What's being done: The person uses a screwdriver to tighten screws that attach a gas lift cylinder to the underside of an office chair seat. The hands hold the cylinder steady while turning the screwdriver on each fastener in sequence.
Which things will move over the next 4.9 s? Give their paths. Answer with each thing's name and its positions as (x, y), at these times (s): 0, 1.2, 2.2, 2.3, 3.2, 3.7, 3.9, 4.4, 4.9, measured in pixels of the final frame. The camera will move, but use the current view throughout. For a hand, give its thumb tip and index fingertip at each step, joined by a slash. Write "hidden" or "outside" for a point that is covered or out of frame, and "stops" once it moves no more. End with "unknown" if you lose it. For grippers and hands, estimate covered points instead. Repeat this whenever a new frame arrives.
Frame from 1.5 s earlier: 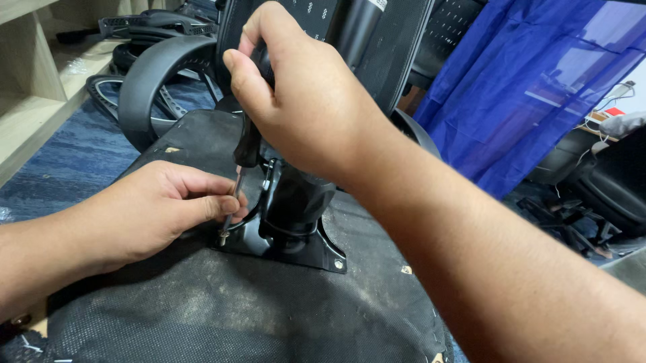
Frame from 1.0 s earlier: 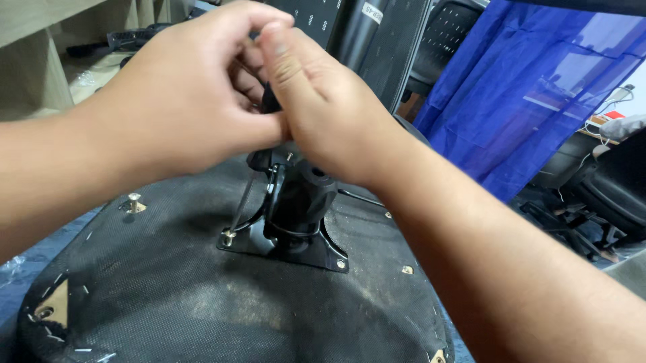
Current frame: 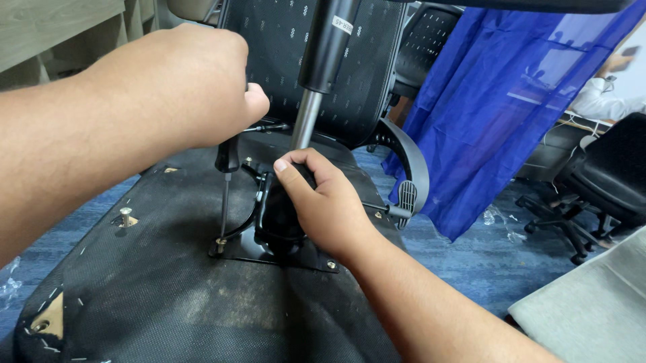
black-handled screwdriver: (228, 153) (235, 149) (267, 175) (272, 166) (281, 172) (260, 163) (261, 162) (243, 156) (243, 160)
left hand: (239, 95)/(204, 98) (267, 117)/(251, 108) (223, 177)/(234, 180) (214, 217)/(223, 212) (209, 261)/(209, 241) (210, 261)/(209, 242) (210, 261)/(210, 241) (207, 259)/(206, 244) (207, 249)/(204, 243)
right hand: (279, 168)/(279, 171) (281, 169)/(277, 171) (250, 123)/(275, 95) (270, 121)/(291, 95) (280, 131)/(302, 110) (249, 117)/(275, 96) (254, 117)/(277, 97) (232, 109)/(240, 108) (242, 44)/(250, 102)

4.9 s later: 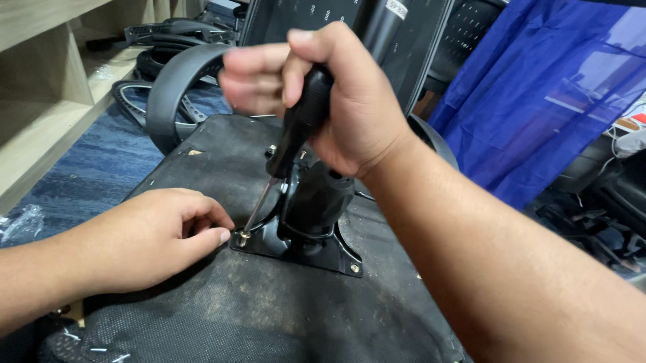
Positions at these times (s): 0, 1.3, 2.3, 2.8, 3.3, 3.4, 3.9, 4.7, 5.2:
black-handled screwdriver: (286, 153) (262, 155) (292, 162) (285, 156) (277, 151) (274, 150) (264, 145) (282, 150) (290, 158)
left hand: (229, 240)/(225, 233) (216, 220)/(223, 224) (226, 222)/(230, 221) (223, 223)/(229, 222) (223, 222)/(229, 220) (222, 222)/(228, 221) (221, 221)/(228, 222) (219, 222)/(231, 219) (223, 226)/(236, 221)
right hand: (297, 27)/(300, 92) (267, 23)/(269, 73) (313, 30)/(320, 87) (311, 45)/(282, 33) (279, 20)/(262, 10) (279, 27)/(269, 14) (277, 33)/(275, 17) (302, 8)/(299, 63) (307, 50)/(313, 93)

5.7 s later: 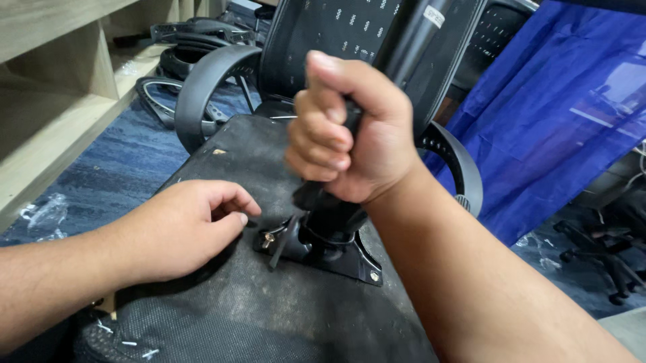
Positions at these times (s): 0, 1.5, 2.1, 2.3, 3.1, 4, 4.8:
black-handled screwdriver: (313, 190) (324, 162) (306, 158) (308, 157) (302, 150) (299, 155) (291, 177)
left hand: (241, 223)/(248, 220) (247, 226)/(252, 226) (247, 226)/(251, 227) (247, 226)/(251, 227) (250, 225)/(251, 224) (257, 228)/(251, 232) (254, 230)/(251, 229)
right hand: (333, 57)/(352, 121) (364, 43)/(376, 102) (319, 30)/(329, 78) (327, 35)/(331, 72) (341, 5)/(310, 72) (320, 8)/(322, 70) (332, 5)/(311, 64)

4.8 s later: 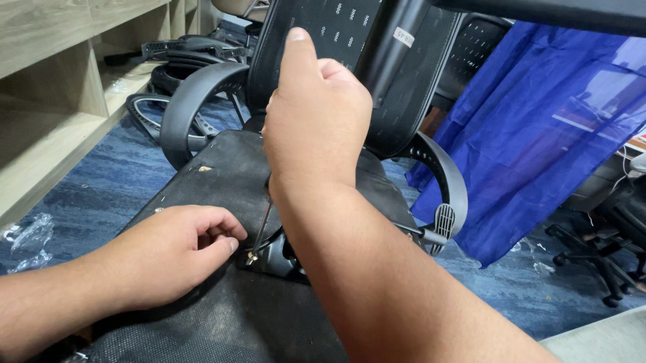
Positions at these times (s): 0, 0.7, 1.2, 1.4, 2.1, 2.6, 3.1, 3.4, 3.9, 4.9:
black-handled screwdriver: (271, 194) (408, 128) (481, 163) (464, 171) (352, 128) (253, 104) (267, 107) (268, 106) (271, 103) (274, 95)
left hand: (239, 245)/(237, 244) (238, 243)/(238, 243) (267, 217)/(265, 208) (286, 190)/(286, 188) (351, 157)/(354, 99) (257, 80)/(247, 61) (269, 88)/(263, 75) (271, 87)/(268, 70) (268, 83)/(276, 46) (271, 71)/(274, 51)
right hand: (303, 32)/(285, 86) (465, 63)/(458, 78) (529, 145)/(528, 156) (503, 152)/(508, 151) (343, 175)/(397, 84) (308, 229)/(327, 184) (311, 224)/(329, 183) stops

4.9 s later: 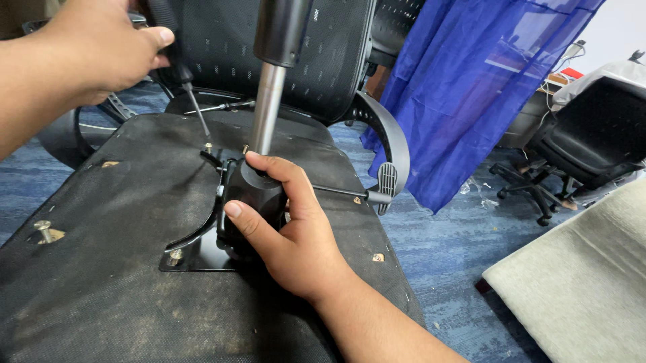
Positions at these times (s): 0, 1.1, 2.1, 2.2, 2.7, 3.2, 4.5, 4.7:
black-handled screwdriver: (180, 66) (198, 68) (198, 67) (197, 69) (197, 69) (198, 70) (192, 73) (192, 73)
left hand: (167, 33)/(166, 8) (195, 36)/(198, 19) (196, 40)/(196, 17) (194, 40)/(199, 6) (195, 40)/(202, 1) (208, 27)/(191, 5) (201, 38)/(192, 23) (201, 34)/(186, 18)

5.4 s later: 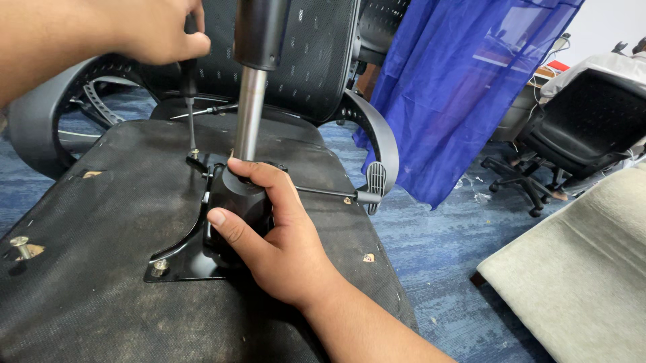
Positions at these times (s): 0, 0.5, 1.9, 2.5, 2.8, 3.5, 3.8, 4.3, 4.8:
left hand: (209, 45)/(197, 26) (194, 33)/(170, 35) (215, 35)/(184, 14) (200, 41)/(180, 28) (202, 41)/(185, 31) (203, 35)/(187, 21) (208, 29)/(186, 22) (194, 34)/(187, 28) (193, 48)/(183, 39)

